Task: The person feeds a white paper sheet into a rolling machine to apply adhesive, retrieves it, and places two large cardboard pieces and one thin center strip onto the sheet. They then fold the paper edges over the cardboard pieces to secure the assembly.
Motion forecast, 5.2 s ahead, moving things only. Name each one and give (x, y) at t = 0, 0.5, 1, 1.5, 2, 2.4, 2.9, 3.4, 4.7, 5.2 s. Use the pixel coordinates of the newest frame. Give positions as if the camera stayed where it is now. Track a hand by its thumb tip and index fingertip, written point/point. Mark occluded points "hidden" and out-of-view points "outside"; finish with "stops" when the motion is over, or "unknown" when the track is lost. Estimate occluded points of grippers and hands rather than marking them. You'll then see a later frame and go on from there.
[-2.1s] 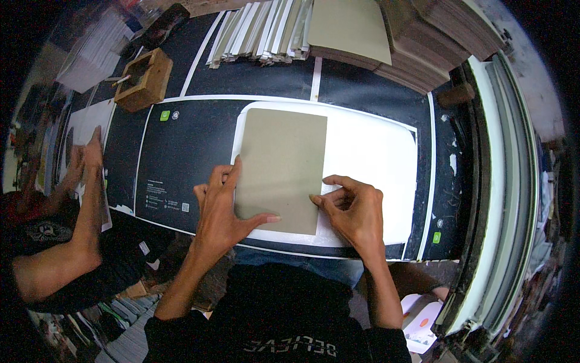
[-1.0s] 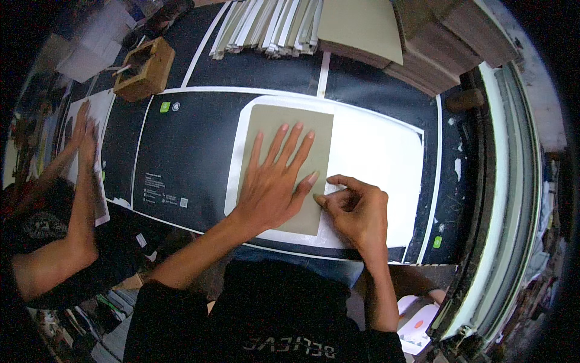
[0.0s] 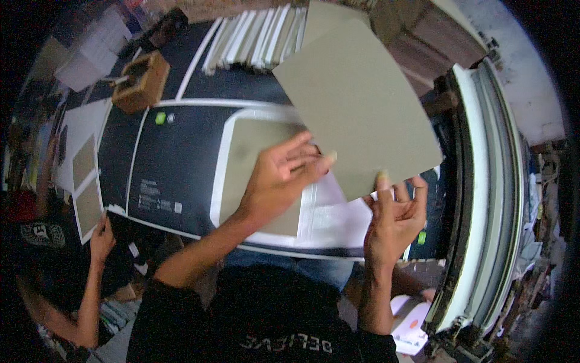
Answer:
grey cardboard panel: (361, 111) (355, 179) (357, 186) (355, 188) stops
thin white spine strip: hidden hidden hidden hidden hidden hidden hidden hidden (221, 39) (249, 50)
left hand: (327, 168)/(319, 138) (321, 217)/(318, 167) (316, 232)/(320, 179) (314, 230)/(320, 170) (314, 233)/(330, 159) (313, 231)/(331, 156) (314, 230)/(330, 155) (314, 230)/(331, 158) (216, 60)/(211, 64) (245, 103)/(243, 98)
right hand: (384, 178)/(407, 167) (382, 224)/(392, 214) (381, 230)/(391, 221) (379, 232)/(389, 224) (377, 230)/(389, 223) (378, 229)/(388, 222) (347, 233)/(370, 175) (347, 229)/(368, 168) (342, 231)/(359, 180) (336, 226)/(352, 195)

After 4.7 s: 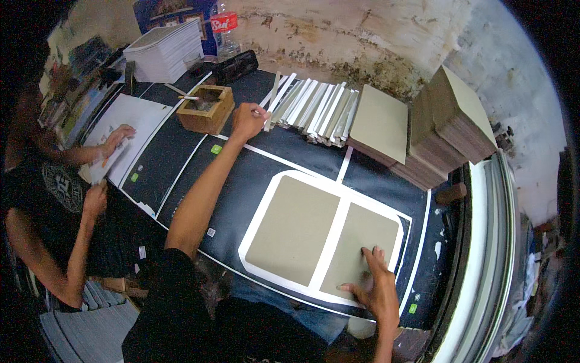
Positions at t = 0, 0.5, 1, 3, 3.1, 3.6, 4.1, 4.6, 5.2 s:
thin white spine strip: (281, 96) (307, 119) (366, 245) (331, 243) stops
left hand: (272, 114)/(266, 115) (292, 164)/(291, 159) (331, 239)/(332, 231) (327, 252)/(343, 211) (327, 251)/(344, 211) (327, 251)/(344, 211) (327, 249)/(342, 209) stops
right hand: (344, 290)/(368, 250) (341, 284)/(360, 261) (337, 285)/(341, 278) (321, 279)/(331, 276) (319, 279)/(330, 277) stops

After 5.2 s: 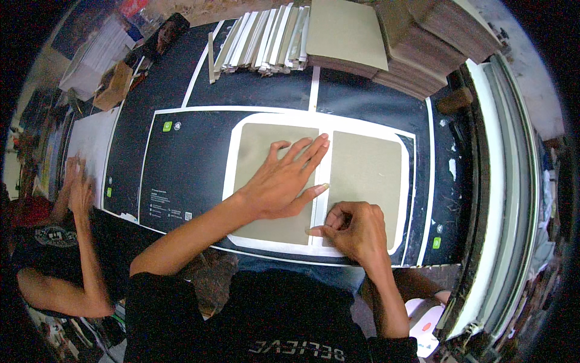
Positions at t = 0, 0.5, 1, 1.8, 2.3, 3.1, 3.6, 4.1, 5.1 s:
left hand: (321, 187)/(327, 141) (307, 186)/(307, 148) (309, 189)/(311, 152) (318, 193)/(324, 159) (318, 172)/(324, 139) (192, 147)/(205, 156) (325, 172)/(326, 141) (324, 174)/(329, 139) (389, 163)/(396, 131)
right hand: (316, 228)/(337, 227) (315, 228)/(335, 217) (313, 230)/(335, 218) (341, 213)/(352, 195) (421, 179)/(423, 172) (440, 181)/(431, 189) (427, 191)/(440, 191) (426, 188)/(426, 189) (390, 177)/(411, 147)

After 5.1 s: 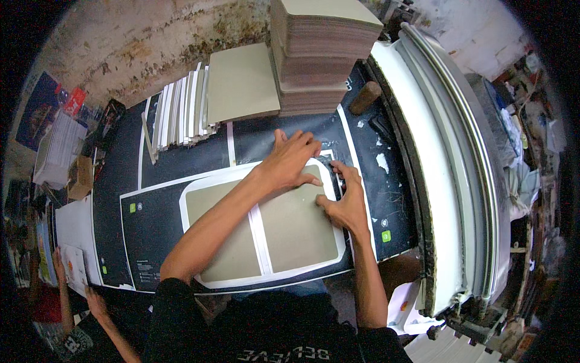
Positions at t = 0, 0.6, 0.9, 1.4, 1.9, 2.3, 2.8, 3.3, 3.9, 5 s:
left hand: (318, 185)/(317, 154) (317, 184)/(319, 161) (314, 170)/(321, 152) (313, 167)/(321, 145) (311, 168)/(320, 149) (313, 202)/(320, 166) (311, 205)/(311, 162) (309, 201)/(301, 154) (319, 166)/(333, 149) (303, 208)/(316, 160)
right hand: (324, 196)/(336, 163) (328, 187)/(333, 160) (328, 172)/(325, 159) (325, 171)/(323, 161) (326, 167)/(325, 161) (330, 166)/(327, 153) (327, 169)/(333, 135) (312, 184)/(311, 144) (331, 173)/(332, 166) (323, 187)/(344, 144)

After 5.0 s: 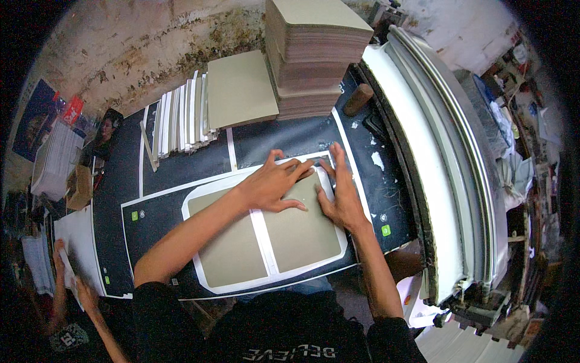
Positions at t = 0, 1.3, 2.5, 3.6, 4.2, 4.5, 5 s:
left hand: (304, 208)/(314, 162) (217, 214)/(189, 194) (193, 204)/(175, 184) (191, 200)/(172, 184) (192, 208)/(168, 183) (191, 205)/(165, 184) (191, 203)/(166, 184)
right hand: (322, 187)/(341, 144) (233, 232)/(225, 220) (204, 195)/(196, 187) (205, 203)/(195, 195) (218, 207)/(201, 199) (201, 197)/(191, 191) (202, 200)/(197, 196)

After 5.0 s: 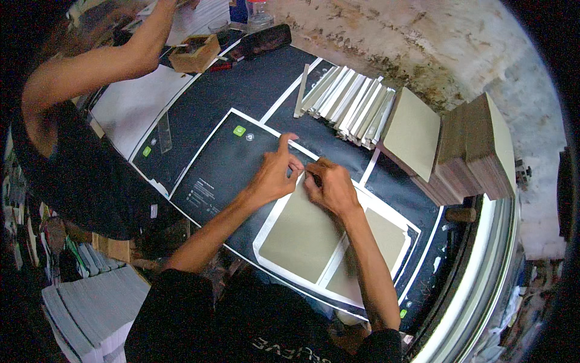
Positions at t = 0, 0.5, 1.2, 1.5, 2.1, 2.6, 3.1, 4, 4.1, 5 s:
grey cardboard panel: (303, 231) (303, 231) (303, 231) (303, 231) (303, 231) (303, 231) (303, 231) (303, 231) (303, 231) (261, 229)
grey cardboard panel: (366, 256) (366, 256) (366, 256) (366, 256) (366, 256) (366, 256) (366, 256) (366, 256) (366, 256) (335, 246)
thin white spine strip: (341, 246) (341, 246) (341, 246) (341, 246) (341, 246) (341, 246) (341, 246) (341, 246) (341, 246) (301, 241)
white paper sheet: (341, 246) (340, 246) (342, 245) (342, 246) (342, 245) (343, 247) (343, 250) (339, 245) (339, 245) (301, 242)
left hand: (297, 170)/(294, 136) (298, 170)/(292, 135) (303, 197)/(290, 165) (302, 198)/(289, 165) (304, 198)/(289, 163) (306, 196)/(293, 156) (307, 199)/(311, 164) (256, 224)/(260, 226) (255, 225)/(260, 227) (242, 251)/(239, 243)
right hand: (312, 178)/(310, 171) (308, 198)/(309, 190) (315, 178)/(304, 167) (317, 180)/(306, 167) (317, 179)/(305, 169) (318, 189)/(312, 179) (328, 197)/(317, 167) (306, 192)/(318, 155) (307, 190)/(321, 153) (273, 211)/(276, 177)

